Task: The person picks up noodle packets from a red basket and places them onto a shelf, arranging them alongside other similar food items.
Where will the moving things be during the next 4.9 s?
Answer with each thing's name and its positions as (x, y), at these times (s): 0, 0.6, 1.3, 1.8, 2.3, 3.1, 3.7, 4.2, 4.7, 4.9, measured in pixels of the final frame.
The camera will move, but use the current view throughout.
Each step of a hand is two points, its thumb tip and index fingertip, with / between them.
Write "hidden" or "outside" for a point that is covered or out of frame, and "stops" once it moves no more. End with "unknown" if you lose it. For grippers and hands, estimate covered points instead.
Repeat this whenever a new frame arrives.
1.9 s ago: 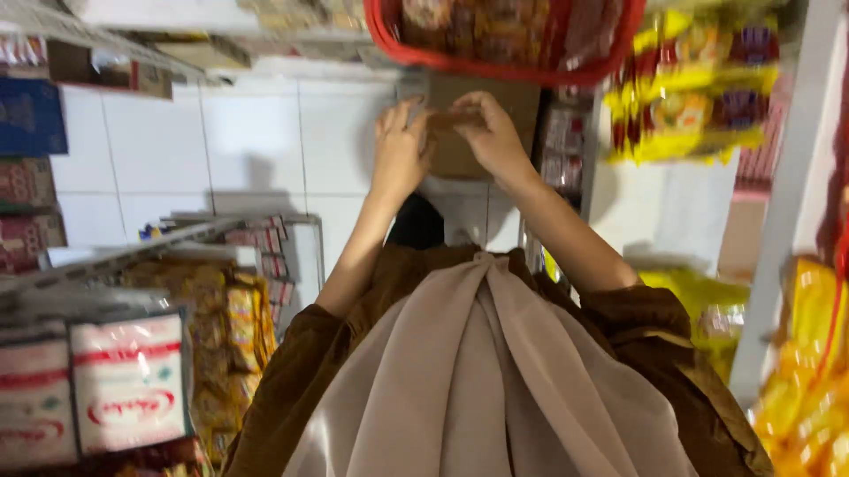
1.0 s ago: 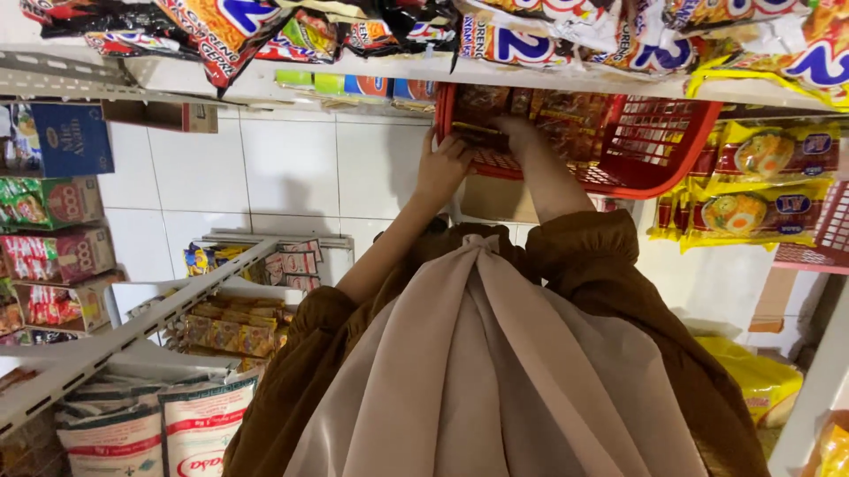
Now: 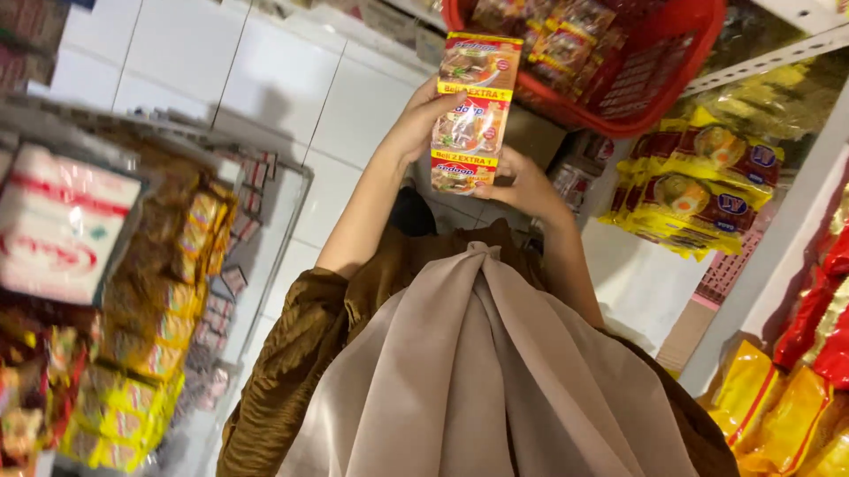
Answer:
Sedaap sachet strip: (471, 117) (367, 210) (227, 439) outside outside outside outside outside outside outside
left hand: (457, 95)/(470, 79) (379, 251)/(374, 229) (241, 442)/(220, 431) outside outside outside outside outside outside (120, 399)/(98, 377)
right hand: (477, 191)/(478, 143) (390, 235)/(380, 196) (241, 427)/(236, 392) outside outside outside outside outside outside (102, 378)/(88, 367)

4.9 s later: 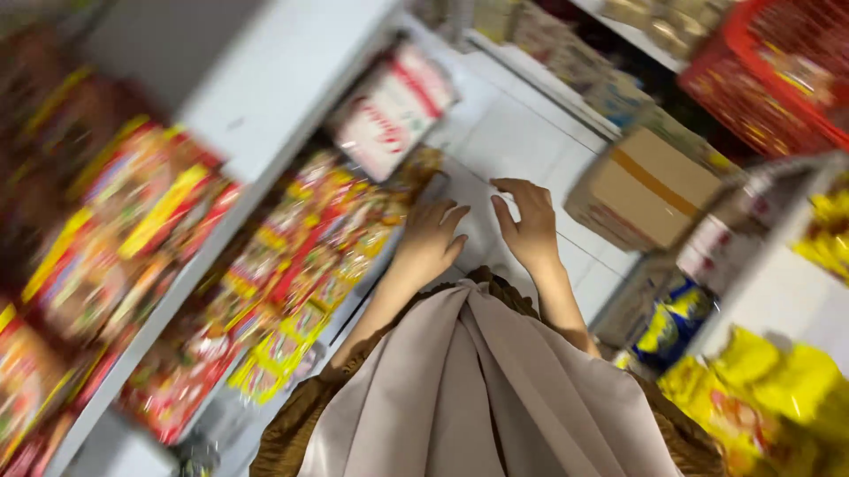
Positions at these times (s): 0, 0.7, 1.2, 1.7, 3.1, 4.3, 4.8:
red plastic basket: (803, 60) (803, 60) (803, 60) (812, 81) (822, 72) outside outside
Sedaap sachet strip: hidden hidden (745, 37) (745, 37) (752, 42) outside (841, 34)
left hand: (464, 238)/(467, 206) (690, 189)/(715, 162) (726, 82)/(749, 63) (713, 80)/(719, 83) (739, 62)/(756, 54) outside (783, 91)/(769, 38)
right hand: (494, 198)/(493, 182) (731, 181)/(739, 168) (831, 70)/(841, 56) (769, 70)/(770, 66) (775, 42)/(766, 46) outside outside

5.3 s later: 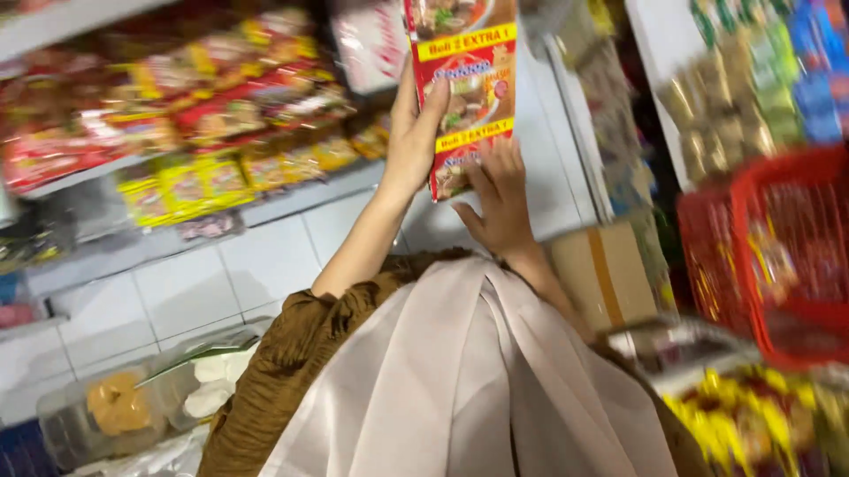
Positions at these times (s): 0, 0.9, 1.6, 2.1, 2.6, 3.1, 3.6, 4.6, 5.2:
red plastic basket: (799, 252) (799, 252) (799, 252) (799, 252) (799, 252) (799, 252) (783, 261) (737, 294) (784, 282)
Sedaap sachet strip: (467, 86) outside hidden hidden hidden hidden hidden hidden hidden
Sedaap sachet strip: (750, 269) (750, 269) (750, 269) (750, 269) (750, 269) (750, 269) (750, 269) (716, 300) (718, 285)
left hand: (443, 86)/(435, 46) (64, 64)/outside (106, 49)/outside (461, 194)/(456, 133) (686, 293)/(756, 267) (749, 259)/(816, 240) (697, 257)/(709, 253) (629, 248)/(651, 263) (668, 241)/(676, 250)
right hand: (451, 201)/(473, 148) outside (196, 32)/outside (494, 183)/(523, 138) (705, 285)/(744, 263) (750, 269)/(792, 260) (722, 279)/(729, 281) (686, 281)/(694, 300) (701, 263)/(679, 265)

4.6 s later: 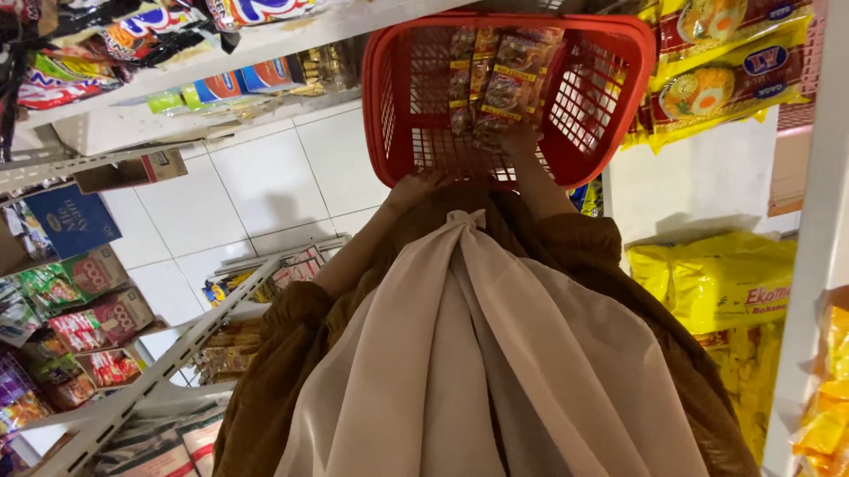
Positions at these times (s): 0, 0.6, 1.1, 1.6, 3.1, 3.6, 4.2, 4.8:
red plastic basket: (504, 101) (489, 88) (472, 72) (471, 48) (444, 175) stops
Sedaap sachet strip: (515, 80) (495, 73) (473, 61) (486, 62) outside outside outside outside
left hand: (436, 195)/(455, 173) (428, 185)/(440, 169) (426, 164)/(438, 143) (408, 135)/(413, 107) outside outside outside outside
right hand: (482, 135)/(509, 106) (462, 111)/(464, 120) (476, 84)/(474, 92) (503, 95)/(503, 76) outside outside outside outside

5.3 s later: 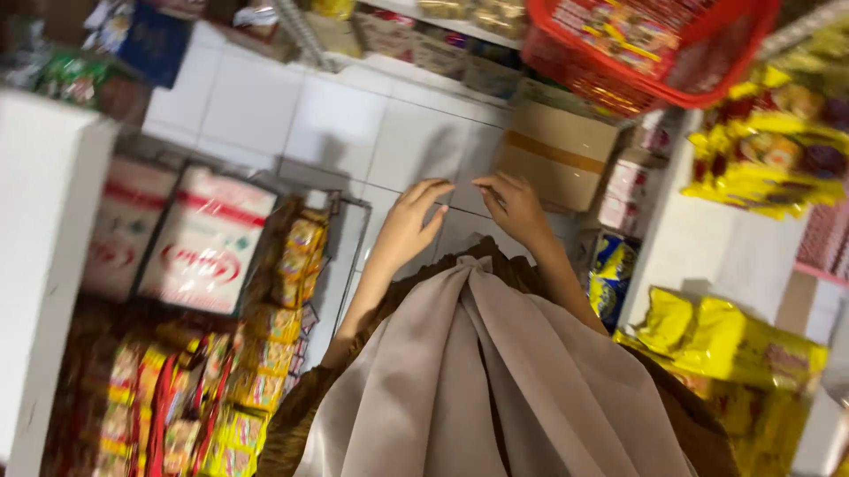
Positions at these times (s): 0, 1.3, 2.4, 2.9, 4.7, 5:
red plastic basket: (657, 37) (632, 31) (637, 22) (650, 22) stops
Sedaap sachet strip: hidden (638, 48) (665, 3) (650, 21) outside outside
left hand: (444, 209)/(450, 186) (574, 94)/(581, 69) (592, 80)/(599, 64) (606, 24)/(619, 28) outside unknown
right hand: (483, 193)/(476, 184) (615, 89)/(617, 92) (664, 35)/(656, 34) (633, 105)/(661, 51) outside outside

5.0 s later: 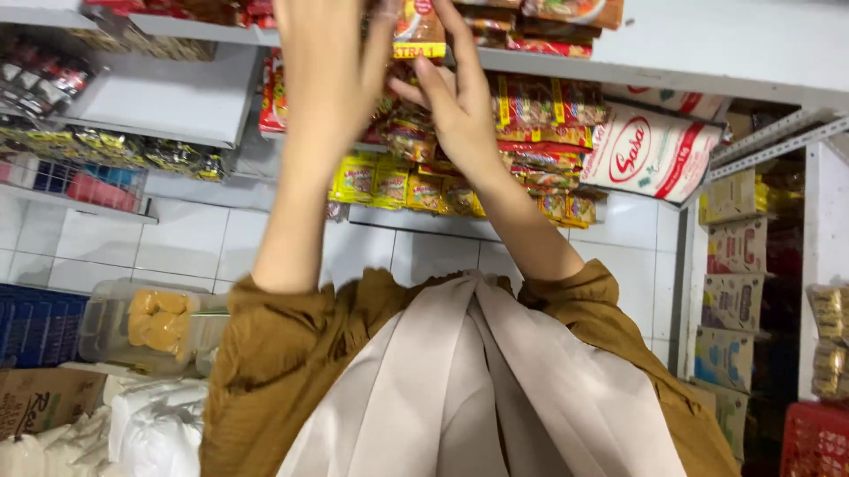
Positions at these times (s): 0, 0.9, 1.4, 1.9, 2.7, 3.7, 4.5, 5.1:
Sedaap sachet strip: (411, 24) outside hidden hidden hidden hidden hidden hidden
Sedaap sachet strip: outside outside outside outside outside outside (826, 439) (698, 326)
right hand: (424, 66)/(448, 4) (575, 224)/(583, 194) (738, 393)/(751, 378) outside outside outside outside (720, 413)/(742, 377)

